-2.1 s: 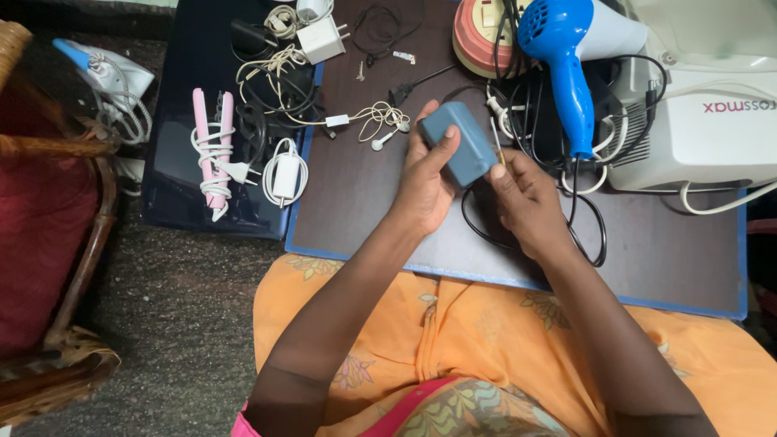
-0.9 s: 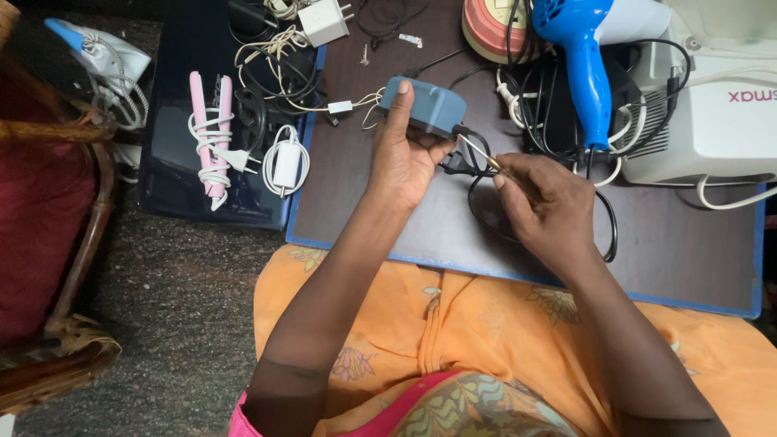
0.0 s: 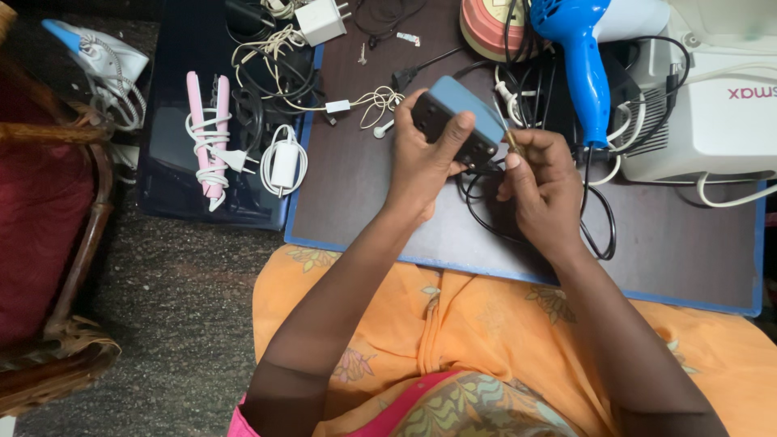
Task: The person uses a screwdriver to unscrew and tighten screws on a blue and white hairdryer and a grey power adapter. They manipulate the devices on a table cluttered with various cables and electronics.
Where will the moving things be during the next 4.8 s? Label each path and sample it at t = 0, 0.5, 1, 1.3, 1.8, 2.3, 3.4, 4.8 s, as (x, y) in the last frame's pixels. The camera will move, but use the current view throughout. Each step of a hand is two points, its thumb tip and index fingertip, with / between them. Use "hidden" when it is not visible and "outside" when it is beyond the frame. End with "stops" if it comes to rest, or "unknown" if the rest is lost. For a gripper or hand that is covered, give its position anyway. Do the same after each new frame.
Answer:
blue-grey power adapter with black base and cord: (458, 123) (448, 137) (432, 126) (429, 126) (427, 126) (443, 129) (418, 124) (425, 126)
small screwdriver with amber handle: (510, 138) (511, 138) (492, 176) (505, 171) (500, 177) (491, 178) (505, 181) (487, 182)
left hand: (464, 118)/(432, 95) (462, 116)/(459, 109) (454, 111)/(432, 94) (447, 105)/(430, 92) (447, 105)/(430, 94) (475, 125)/(440, 99) (438, 103)/(418, 95) (455, 113)/(423, 95)
right hand: (509, 155)/(513, 137) (515, 152)/(516, 134) (506, 193)/(503, 175) (519, 188)/(519, 171) (520, 197)/(520, 179) (504, 199)/(501, 184) (525, 197)/(525, 181) (500, 197)/(493, 184)

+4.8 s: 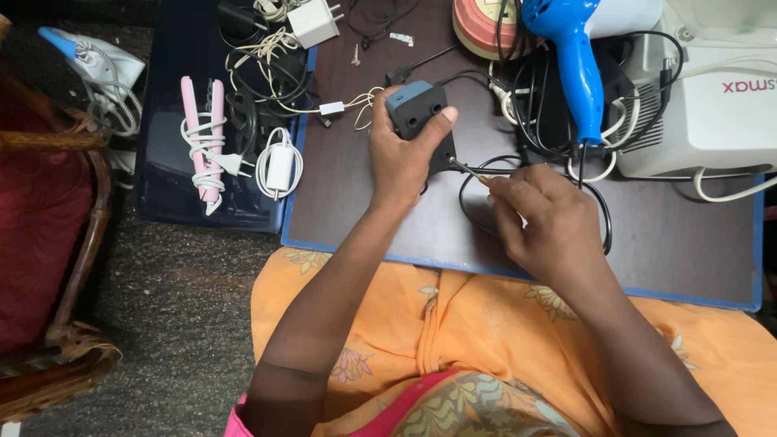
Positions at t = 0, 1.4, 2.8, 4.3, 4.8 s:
small screwdriver with amber handle: (483, 181) (479, 186) (473, 188) stops
left hand: (451, 112)/(419, 94) (429, 110)/(404, 72) (442, 115)/(411, 68) (446, 117)/(415, 70) (452, 113)/(419, 76)
right hand: (497, 196)/(490, 183) (495, 204)/(492, 184) (487, 205)/(481, 187) (485, 208)/(478, 190) (479, 207)/(479, 192)

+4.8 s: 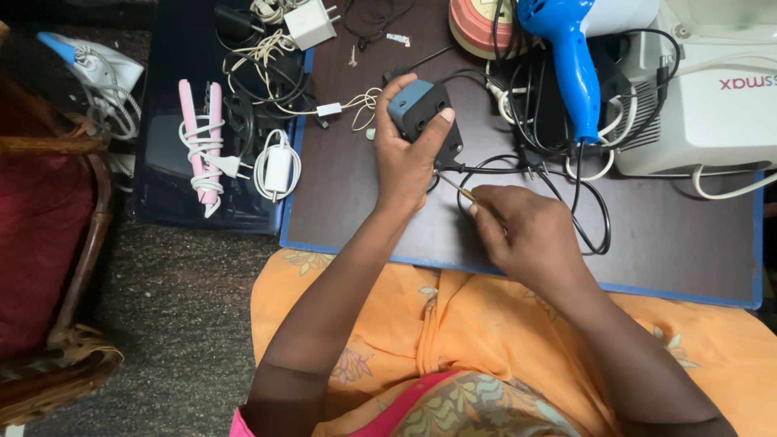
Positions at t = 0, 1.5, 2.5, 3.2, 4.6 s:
blue-grey power adapter with black base and cord: (426, 124) (406, 127) (409, 128) (412, 128) (417, 127)
small screwdriver with amber handle: (465, 193) (486, 179) (476, 180) (471, 185) (479, 184)
left hand: (448, 117)/(415, 80) (417, 114)/(398, 83) (428, 117)/(404, 83) (433, 120)/(417, 87) (433, 116)/(419, 90)
right hand: (475, 209)/(474, 194) (501, 199)/(499, 177) (496, 198)/(482, 181) (482, 206)/(474, 190) (487, 197)/(483, 181)

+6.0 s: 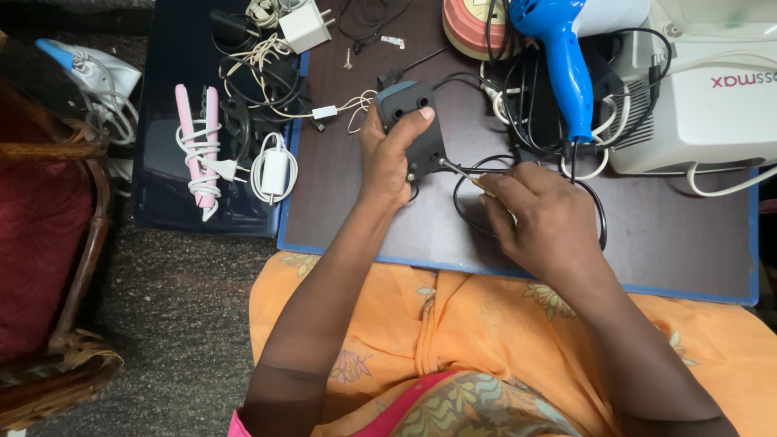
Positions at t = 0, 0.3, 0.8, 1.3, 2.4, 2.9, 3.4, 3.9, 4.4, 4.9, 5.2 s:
blue-grey power adapter with black base and cord: (412, 127) (412, 128) (412, 128) (414, 129) (418, 125) (423, 127) (427, 131) (427, 131) stops
small screwdriver with amber handle: (476, 182) (475, 182) (475, 182) (473, 183) (481, 178) (475, 187) (458, 195) (456, 196) (457, 197) (450, 204) (450, 207)
left hand: (425, 115)/(415, 94) (428, 116)/(415, 91) (429, 116)/(415, 89) (433, 118)/(418, 91) (422, 114)/(414, 94) (411, 109)/(420, 104) (412, 102)/(426, 102) (413, 104)/(427, 100) (423, 109)/(431, 102) (436, 114)/(439, 105) (443, 121)/(434, 100)
right hand: (489, 195)/(482, 182) (489, 195)/(481, 183) (489, 195)/(482, 182) (487, 195)/(481, 185) (484, 189)/(487, 172) (494, 211)/(486, 185) (470, 216)/(463, 195) (473, 215)/(464, 197) (474, 217)/(465, 201) (467, 228)/(455, 205) (457, 225)/(451, 207)

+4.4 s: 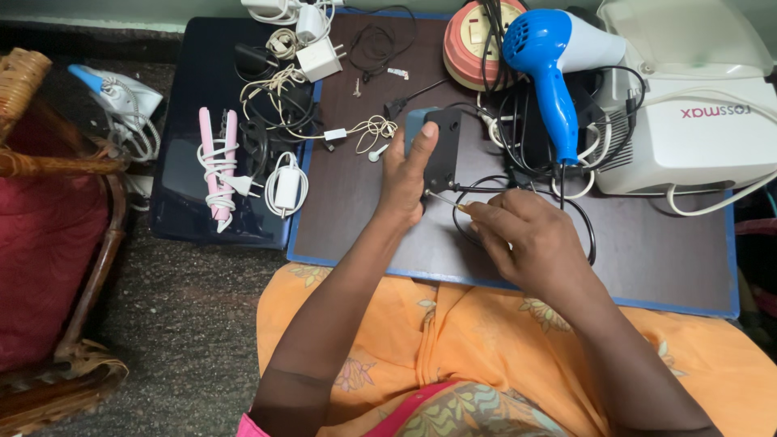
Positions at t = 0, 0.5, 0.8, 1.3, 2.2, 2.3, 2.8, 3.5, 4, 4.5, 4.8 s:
left hand: (430, 128)/(436, 122) (442, 133)/(443, 126) (447, 139)/(439, 120) (451, 140)/(437, 122) (428, 128)/(435, 122) (426, 128)/(433, 122) (399, 120)/(428, 128) (414, 124)/(428, 120) (448, 137)/(449, 132) (453, 138)/(446, 145) (446, 133)/(442, 146)
right hand: (477, 226)/(469, 211) (470, 237)/(459, 215) (460, 235)/(455, 218) (465, 233)/(459, 218) (462, 228)/(462, 208) (466, 223)/(469, 199) (466, 231)/(456, 211) (467, 230)/(461, 213) (460, 232)/(446, 206) (467, 240)/(452, 208) (475, 238)/(452, 204)

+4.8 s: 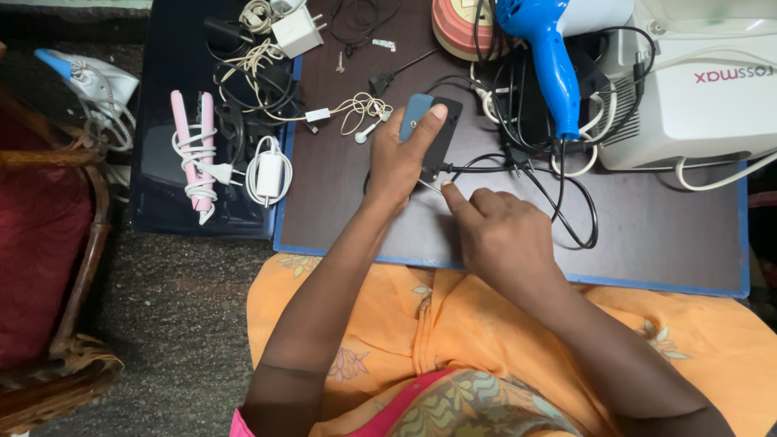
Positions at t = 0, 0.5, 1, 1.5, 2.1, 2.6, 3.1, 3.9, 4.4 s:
small screwdriver with amber handle: (444, 194) (460, 202) (453, 205) (448, 200) (448, 208) (448, 199) (449, 196) (491, 179) (490, 177)
left hand: (438, 111)/(435, 125) (444, 124)/(446, 116) (448, 116)/(444, 127) (435, 104)/(429, 139) (450, 117)/(450, 125) (451, 112)/(443, 125) (424, 96)/(435, 132) (395, 92)/(448, 113) (396, 96)/(466, 109)
right hand: (471, 223)/(446, 187) (467, 210)/(459, 218) (452, 210)/(449, 200) (454, 214)/(453, 192) (449, 210)/(432, 224) (453, 215)/(451, 192) (448, 206)/(444, 182) (489, 188)/(486, 169) (462, 193)/(460, 172)

